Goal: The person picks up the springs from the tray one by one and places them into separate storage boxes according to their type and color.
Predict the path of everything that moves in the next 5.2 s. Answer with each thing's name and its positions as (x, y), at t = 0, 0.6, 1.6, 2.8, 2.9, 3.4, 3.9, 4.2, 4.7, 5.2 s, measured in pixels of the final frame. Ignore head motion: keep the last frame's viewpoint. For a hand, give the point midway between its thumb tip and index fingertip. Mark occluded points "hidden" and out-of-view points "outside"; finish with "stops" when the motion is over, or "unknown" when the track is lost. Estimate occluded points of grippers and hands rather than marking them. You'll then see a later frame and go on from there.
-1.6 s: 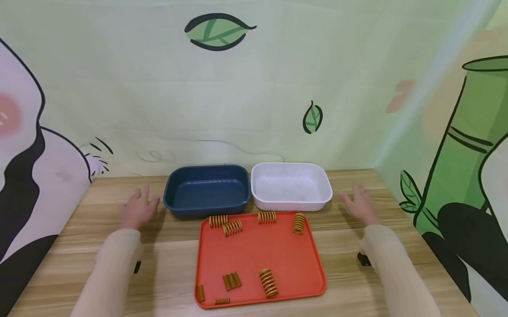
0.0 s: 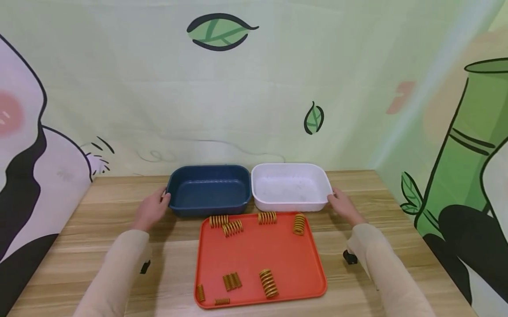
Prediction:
left hand: (172, 187) (170, 187) (170, 202) (193, 226) (194, 227) (201, 231) stops
right hand: (320, 189) (321, 188) (325, 195) (312, 208) (310, 209) (302, 212) (295, 216) (291, 217) stops

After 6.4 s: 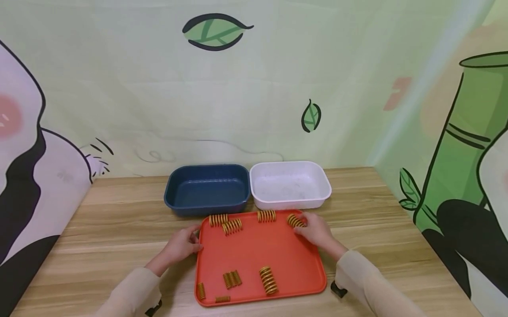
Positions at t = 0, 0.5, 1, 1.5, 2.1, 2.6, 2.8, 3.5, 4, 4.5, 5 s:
large gold coil spring: (297, 222) (294, 223) (292, 215) (294, 205) (296, 194) (294, 188) (294, 187) (291, 183) (289, 184) stops
right hand: (290, 218) (289, 218) (288, 211) (290, 203) (292, 192) (291, 187) (290, 186) (287, 182) stops

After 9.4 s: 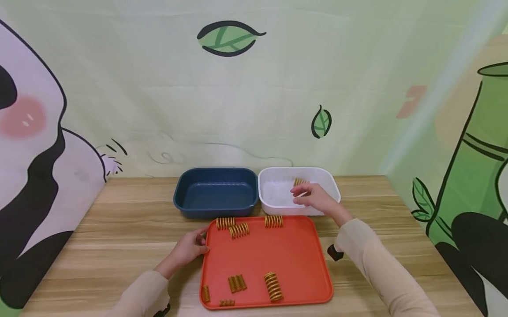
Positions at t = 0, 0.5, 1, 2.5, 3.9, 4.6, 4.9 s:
right hand: (286, 193) (284, 197) (282, 202) (274, 219) (271, 218) stops

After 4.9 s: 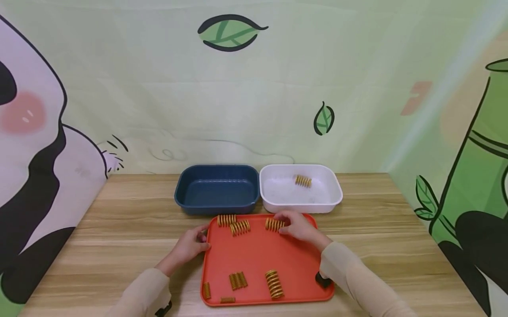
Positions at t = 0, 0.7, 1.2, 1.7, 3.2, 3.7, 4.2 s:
large gold coil spring: (275, 225) (276, 226) (276, 221) (277, 217) (284, 197) (287, 192) (288, 190)
right hand: (271, 219) (272, 219) (273, 217) (273, 211) (281, 194) (283, 190) (284, 187)

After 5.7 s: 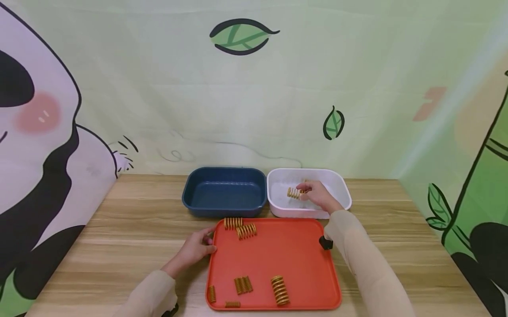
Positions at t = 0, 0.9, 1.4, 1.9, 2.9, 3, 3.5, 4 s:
right hand: (293, 190) (295, 195) (296, 196) (296, 191) (290, 188) (289, 189) (282, 193) (276, 200)

